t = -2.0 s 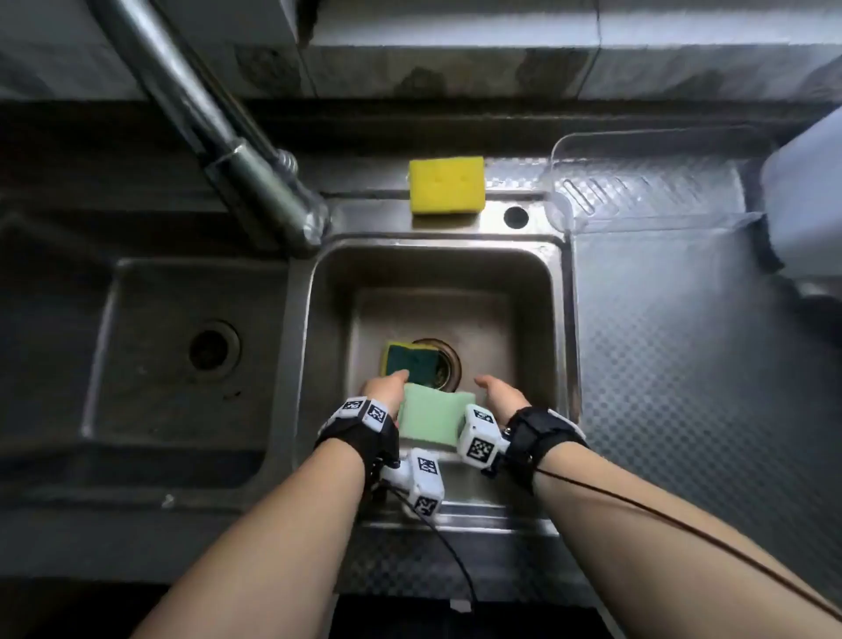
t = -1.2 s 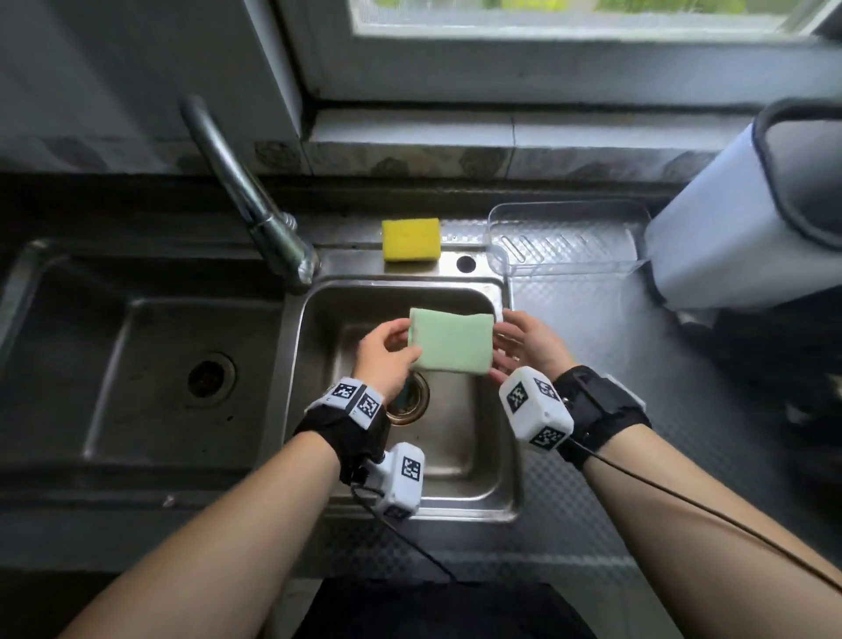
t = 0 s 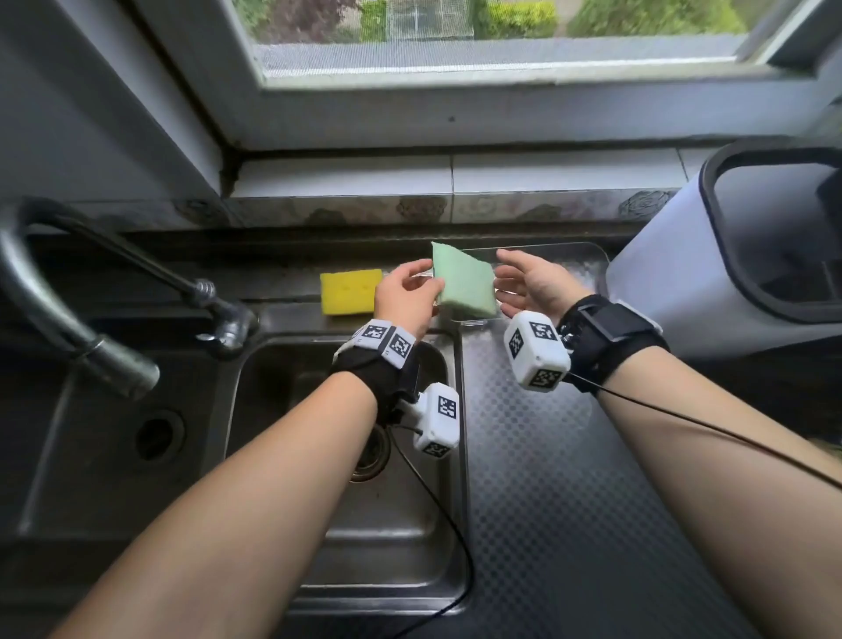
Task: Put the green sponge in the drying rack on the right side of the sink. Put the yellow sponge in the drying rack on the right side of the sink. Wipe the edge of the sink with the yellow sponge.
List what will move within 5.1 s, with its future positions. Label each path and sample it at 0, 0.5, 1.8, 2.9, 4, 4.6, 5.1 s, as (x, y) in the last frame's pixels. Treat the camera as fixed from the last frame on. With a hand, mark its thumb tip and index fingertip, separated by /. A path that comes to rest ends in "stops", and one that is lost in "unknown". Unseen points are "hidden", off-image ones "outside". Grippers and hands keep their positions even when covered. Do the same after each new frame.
light green sponge: (463, 281) (446, 282) stops
yellow sponge with dark green scouring side: hidden hidden (357, 429) (496, 274) (490, 282) stops
yellow rectangular sponge: (351, 291) (351, 291) (351, 291) (351, 291) (351, 291) (357, 419) (347, 394)
left hand: (438, 284)/(433, 265) (372, 314)/(374, 311) (328, 424)/(329, 434) (488, 277)/(492, 286) (333, 319)/(326, 319) (330, 430)/(330, 413) (319, 392)/(319, 388)
right hand: (492, 255)/(490, 274) (486, 249)/(470, 259) (367, 406)/(372, 425) (509, 267)/(509, 280) (404, 353)/(410, 361) (334, 438)/(339, 416) (320, 420)/(323, 395)

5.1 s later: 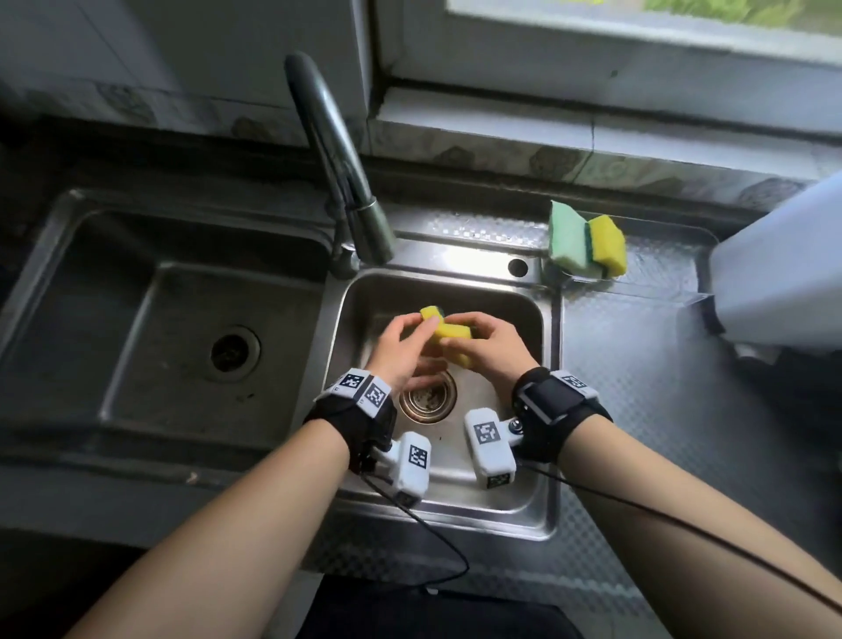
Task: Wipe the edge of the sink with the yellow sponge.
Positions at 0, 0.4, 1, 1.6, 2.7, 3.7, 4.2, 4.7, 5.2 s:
yellow rectangular sponge: (447, 332) (407, 249) (527, 277) (544, 397) (318, 459) (449, 485) (510, 497) (452, 392) (393, 287)
left hand: (438, 321)/(428, 320) (406, 265)/(410, 246) (540, 297)/(543, 287) (541, 419)/(547, 412) (290, 476)/(313, 469) (357, 478)/(353, 475) (518, 488)/(511, 488) unknown
right hand: (443, 345)/(443, 323) (482, 342)/(481, 329) (535, 386)/(533, 374) (589, 408)/(585, 405) (452, 407)/(450, 411) (488, 429)/(484, 432) (569, 458)/(565, 457) (605, 442)/(603, 443) (591, 439)/(589, 439)

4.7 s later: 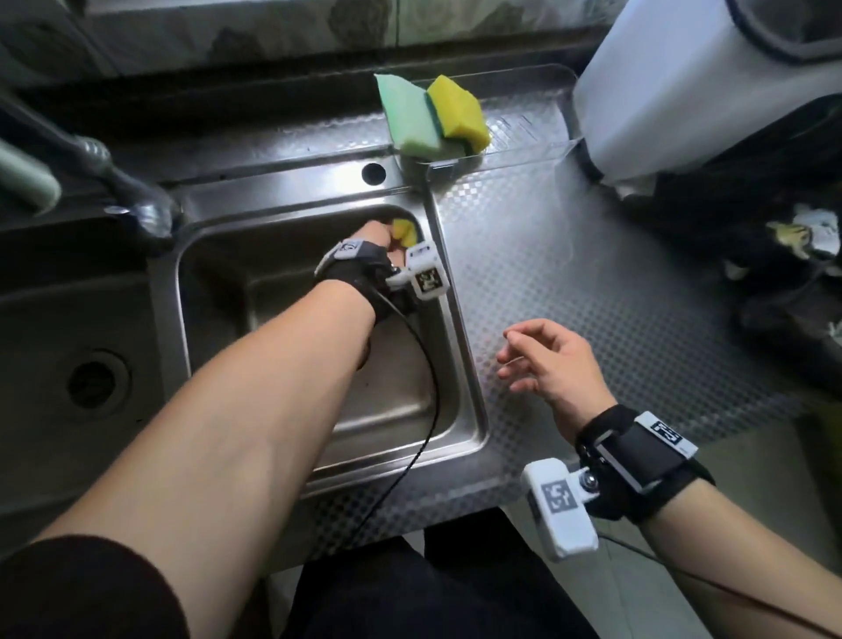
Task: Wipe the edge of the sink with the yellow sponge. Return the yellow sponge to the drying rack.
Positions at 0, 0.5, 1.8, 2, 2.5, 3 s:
yellow rectangular sponge: (345, 340) (225, 243) (416, 221) (484, 135) (510, 93) (518, 83)
right hand: (508, 334)/(506, 335) (493, 335)/(491, 336) (439, 225)/(455, 210) (514, 127)/(513, 120) (513, 78)/(506, 96) (553, 90)/(545, 93)

